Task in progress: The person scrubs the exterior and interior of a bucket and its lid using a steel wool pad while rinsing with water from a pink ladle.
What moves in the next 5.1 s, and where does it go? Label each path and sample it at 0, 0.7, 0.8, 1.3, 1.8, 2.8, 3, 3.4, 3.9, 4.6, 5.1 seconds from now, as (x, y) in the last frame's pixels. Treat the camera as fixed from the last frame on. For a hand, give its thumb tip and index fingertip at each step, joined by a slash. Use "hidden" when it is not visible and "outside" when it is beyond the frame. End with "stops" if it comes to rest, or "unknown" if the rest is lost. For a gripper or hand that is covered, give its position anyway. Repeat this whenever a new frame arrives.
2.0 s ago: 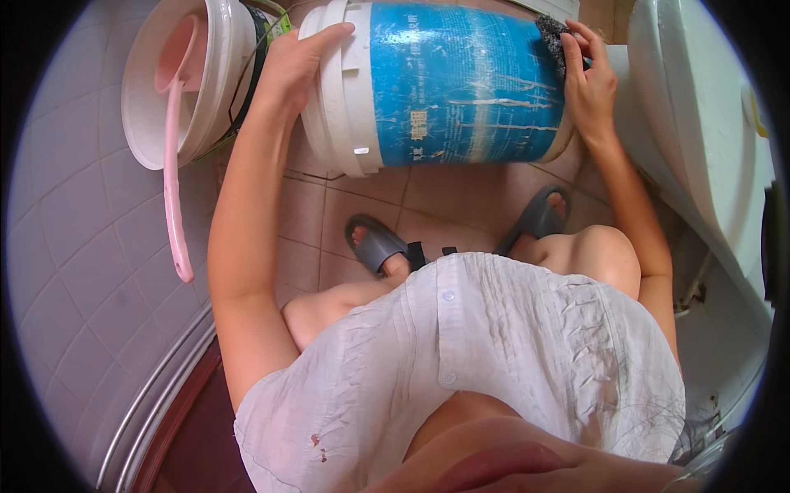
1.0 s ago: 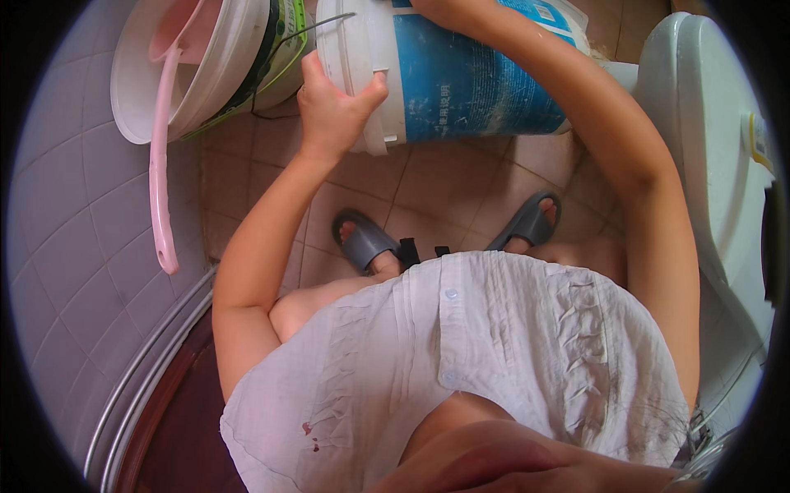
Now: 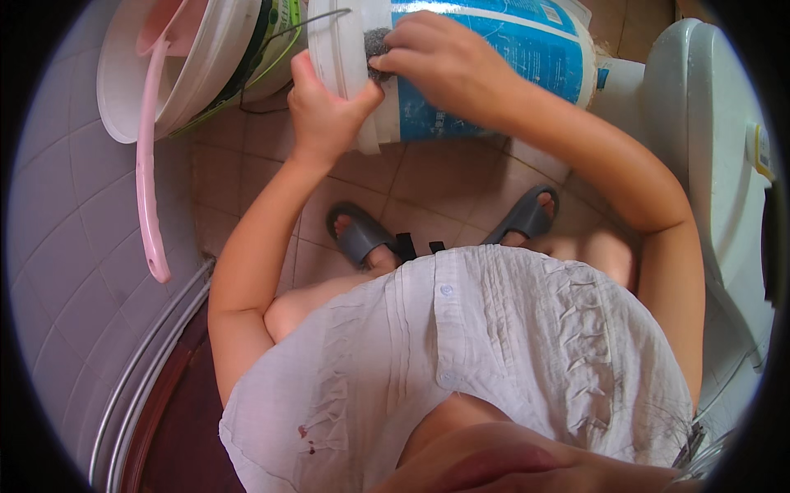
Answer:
blue and white bucket: (444, 71) (452, 95) (456, 95) (447, 96) (454, 97) (448, 90) (450, 86) (440, 85) (445, 87) (451, 100) (454, 62)
steel wool pad: (379, 53) (448, 0) (450, 3) (449, 13) (374, 66) (384, 30) (382, 33) (380, 9) outside (435, 11) (394, 9)
left hand: (379, 80)/(326, 54) (351, 161)/(324, 159) (356, 187)/(328, 188) (373, 91)/(324, 38) (364, 80)/(325, 31) (361, 92)/(314, 45) (362, 99)/(312, 52) (355, 131)/(298, 88) (361, 142)/(307, 103) (366, 126)/(304, 86) (367, 76)/(312, 48)
right hand: (401, 63)/(386, 57) outside outside (438, 13)/outside (391, 71)/(384, 63) (404, 51)/(392, 43) (401, 55)/(393, 48) (396, 4)/(397, 3) outside (428, 5)/(424, 5) (404, 24)/(402, 17)

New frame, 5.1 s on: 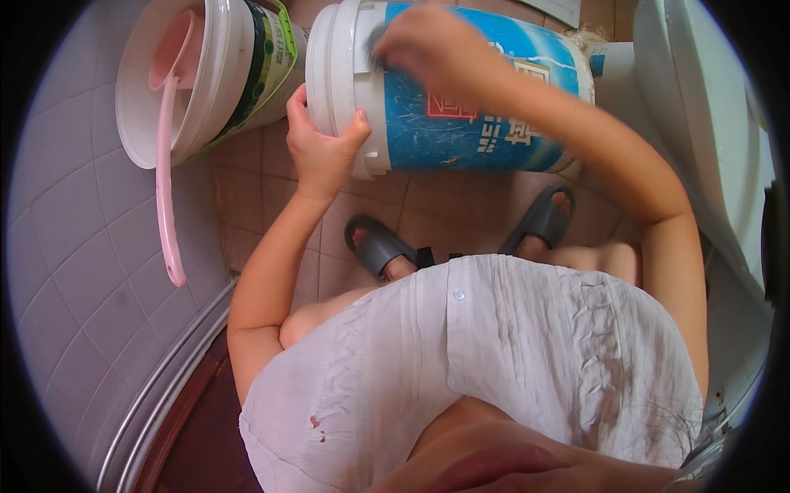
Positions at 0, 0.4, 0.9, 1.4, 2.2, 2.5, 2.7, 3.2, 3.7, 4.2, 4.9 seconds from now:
blue and white bucket: (447, 91) (440, 97) (445, 99) (456, 86) (428, 93) (430, 88) (429, 62) (437, 94) (435, 103) (428, 97) (435, 89)
steel wool pad: (380, 47) (362, 77) hidden hidden (351, 33) (348, 32) (353, 56) (335, 45) (447, 7) (351, 78) (371, 11)
left hand: (364, 111)/(315, 84) (365, 130)/(315, 97) (372, 127)/(322, 95) (385, 135)/(331, 105) (348, 84)/(300, 57) (346, 82)/(296, 55) (345, 86)/(285, 55) (379, 200)/(317, 159) (358, 109)/(327, 89) (354, 105)/(326, 91) (358, 118)/(321, 95)
right hand: (391, 61)/(389, 54) (374, 76)/(374, 74) (392, 9)/(400, 11) outside (366, 29)/(351, 30) (366, 34)/(350, 33) (385, 58)/(360, 59) (353, 59)/(329, 50) (450, 8)/(448, 12) (389, 85)/(356, 81) (364, 22)/(368, 23)

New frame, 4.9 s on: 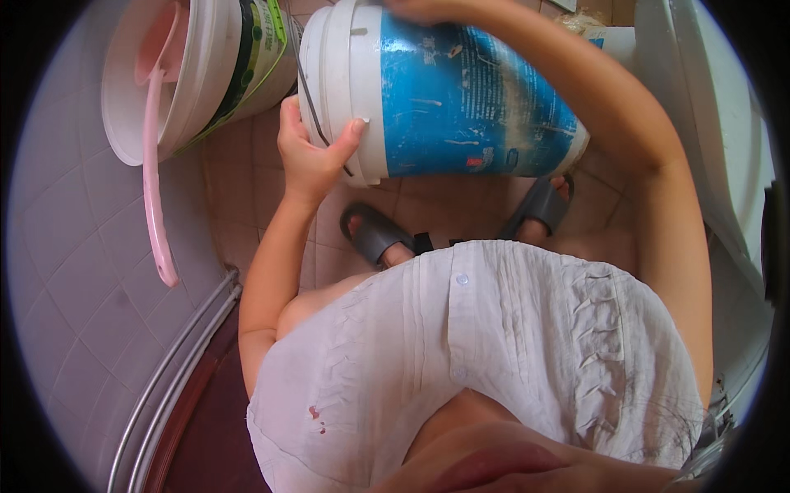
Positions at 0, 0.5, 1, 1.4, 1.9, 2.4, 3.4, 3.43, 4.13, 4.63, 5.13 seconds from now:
blue and white bucket: (442, 96) (458, 81) (461, 77) (460, 60) outside (442, 2) outside outside (475, 0) outside outside
steel wool pad: (383, 4) (563, 16) (590, 38) (604, 35) (345, 20) (313, 16) outside outside outside outside outside
left hand: (360, 120)/(323, 93) (356, 101)/(322, 79) (343, 79)/(321, 63) (308, 127)/(289, 112) (364, 76)/(395, 86) (310, 34)/outside (330, 7)/outside (331, 7)/outside (342, 0)/outside outside outside
right hand: (375, 15)/(378, 15) (563, 19)/(550, 6) (599, 46)/(592, 28) (603, 13)/outside (394, 77)/(359, 49) (369, 18)/(323, 20) outside outside outside outside outside

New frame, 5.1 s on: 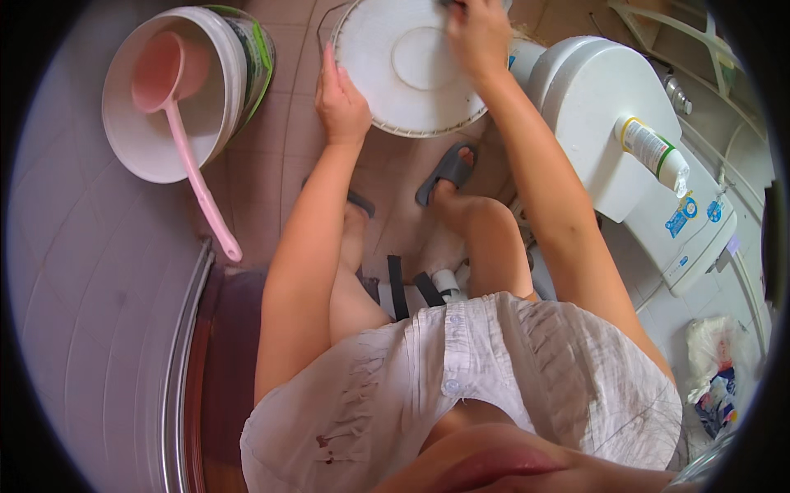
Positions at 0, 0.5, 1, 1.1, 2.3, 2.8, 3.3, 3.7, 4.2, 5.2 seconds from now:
steel wool pad: (452, 4) (411, 32) (450, 57) (427, 76) (383, 89) (356, 41) (476, 25) (415, 15) (418, 27) hidden
left hand: (343, 69)/(328, 45) (341, 73)/(327, 50) (336, 74)/(321, 52) (340, 75)/(324, 53) (341, 76)/(326, 54) (346, 76)/(325, 56) (343, 78)/(328, 55) (344, 76)/(327, 54) (350, 71)/(334, 47) (403, 17)/outside
right hand: (447, 7)/(446, 0) (423, 52)/(414, 43) (449, 70)/(445, 66) (426, 89)/(421, 82) (397, 99)/(389, 95) (360, 64)/(356, 56) (479, 38)/(474, 29) (433, 30)/(429, 22) (423, 44)/(419, 37) (495, 63)/(493, 60)

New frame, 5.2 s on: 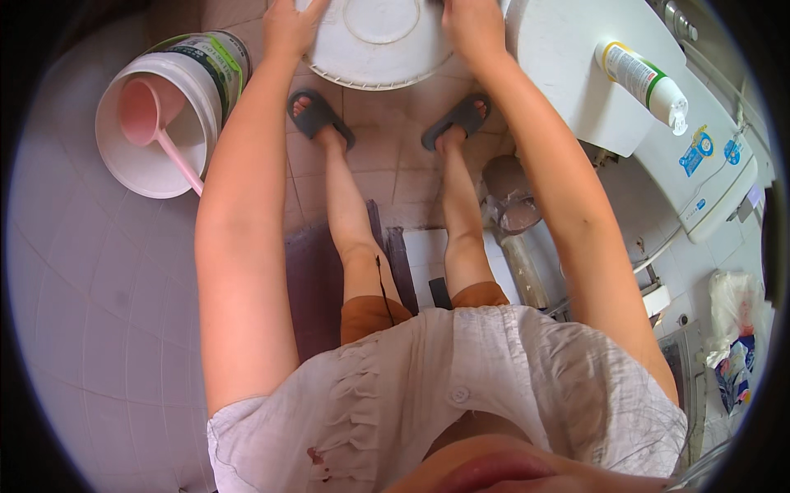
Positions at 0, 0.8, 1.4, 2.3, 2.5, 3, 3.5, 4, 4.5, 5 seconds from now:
blue and white bucket: (380, 22) (389, 21) (390, 9) (392, 8) (400, 6) (399, 11) (397, 16) (397, 17) (409, 4) (398, 1)
steel wool pad: hidden (421, 55) outside outside outside outside (345, 42) (450, 47) outside outside
left hand: outside outside outside outside outside outside outside outside (324, 1)/outside (315, 8)/outside
right hand: (451, 7)/(450, 4) (426, 48)/(428, 41) outside outside outside (330, 1)/outside (359, 54)/(356, 48) (451, 54)/(449, 47) outside outside

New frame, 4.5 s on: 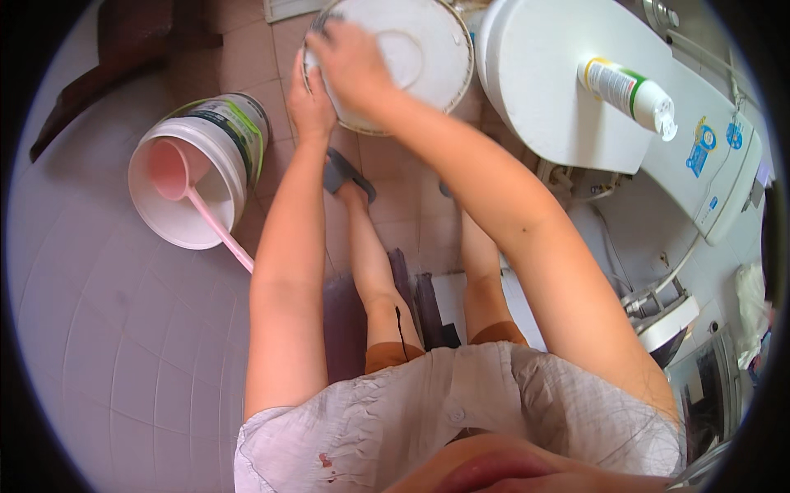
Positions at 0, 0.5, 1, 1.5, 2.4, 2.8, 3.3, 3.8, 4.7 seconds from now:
blue and white bucket: (390, 59) (380, 58) (356, 89) (354, 93) (354, 85) (363, 81) (357, 85) stops
steel wool pad: (321, 28) (435, 11) (278, 97) (334, 31) (364, 14) (319, 20) (403, 126) (435, 128) (374, 10)
left hand: (312, 69)/(298, 53) (305, 76)/(296, 61) (355, 146)/(317, 153) (344, 113)/(275, 119) (349, 104)/(280, 117) (349, 102)/(278, 113) (345, 101)/(276, 117) (367, 105)/(290, 66) unknown
right hand: (331, 45)/(323, 30) (434, 29)/(429, 9) (296, 114)/(288, 109) (334, 38)/(337, 27) (368, 23)/(371, 21) (331, 24)/(337, 20) (398, 127)/(408, 123) (441, 112)/(450, 106) (381, 15)/(377, 5)

